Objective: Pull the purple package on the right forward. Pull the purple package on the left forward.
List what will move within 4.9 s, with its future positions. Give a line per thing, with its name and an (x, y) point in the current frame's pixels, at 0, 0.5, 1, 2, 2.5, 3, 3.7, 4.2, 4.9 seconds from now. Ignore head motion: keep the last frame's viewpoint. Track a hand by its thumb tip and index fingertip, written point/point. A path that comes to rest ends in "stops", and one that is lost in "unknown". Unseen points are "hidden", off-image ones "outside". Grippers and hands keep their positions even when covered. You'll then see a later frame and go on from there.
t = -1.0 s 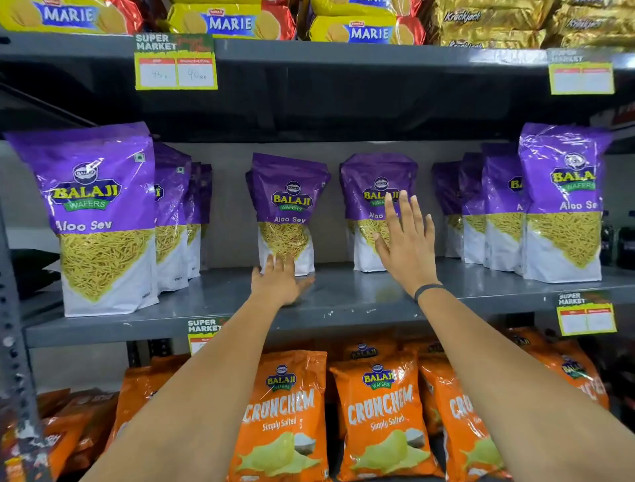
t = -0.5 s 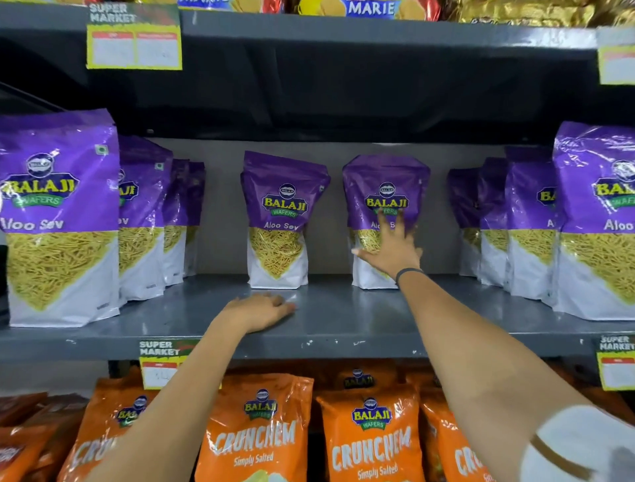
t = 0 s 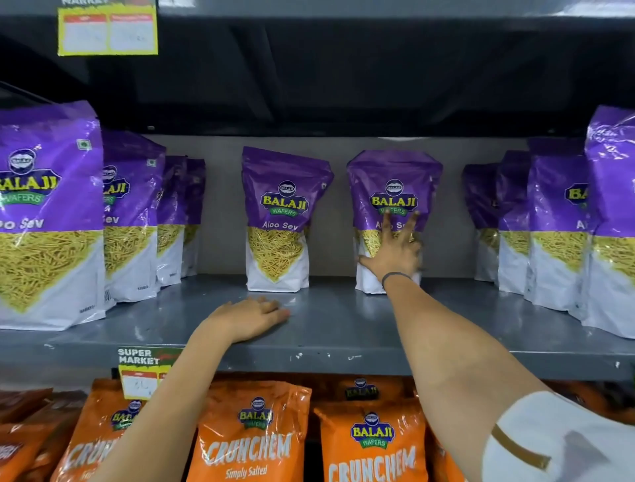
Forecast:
purple Balaji Aloo Sev package: (393, 220) (397, 220) (404, 220) (425, 218) (432, 218) stops
left hand: (289, 310)/(284, 301) (289, 310)/(282, 301) (288, 308)/(280, 300) (287, 309)/(283, 303) (287, 309)/(281, 301) (287, 308)/(282, 305) (287, 308)/(284, 309) (251, 296)/(247, 286) (200, 308)/(206, 307)
right hand: (354, 257)/(389, 211) (360, 261)/(391, 212) (366, 266)/(400, 211) (377, 273)/(420, 209) (382, 276)/(427, 207) (383, 282)/(444, 234) (391, 286)/(449, 246) (351, 265)/(385, 224) (238, 258)/(270, 211)

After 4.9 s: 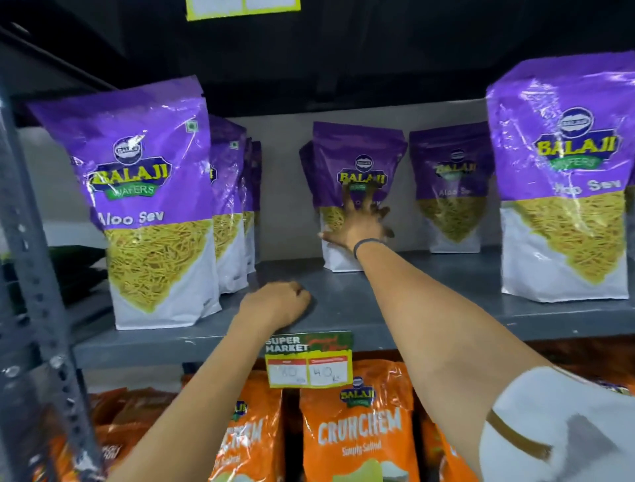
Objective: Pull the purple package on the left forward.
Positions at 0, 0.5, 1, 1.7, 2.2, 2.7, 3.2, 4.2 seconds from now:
purple Balaji Aloo Sev package: (356, 195) (358, 189) (367, 186) (388, 181) (401, 179) (405, 180) (410, 183) (397, 184)
right hand: (319, 235)/(347, 182) (330, 232)/(346, 179) (333, 238)/(352, 178) (348, 249)/(372, 172) (355, 254)/(383, 167) (354, 253)/(388, 160) (378, 266)/(419, 201) (375, 285)/(393, 234)

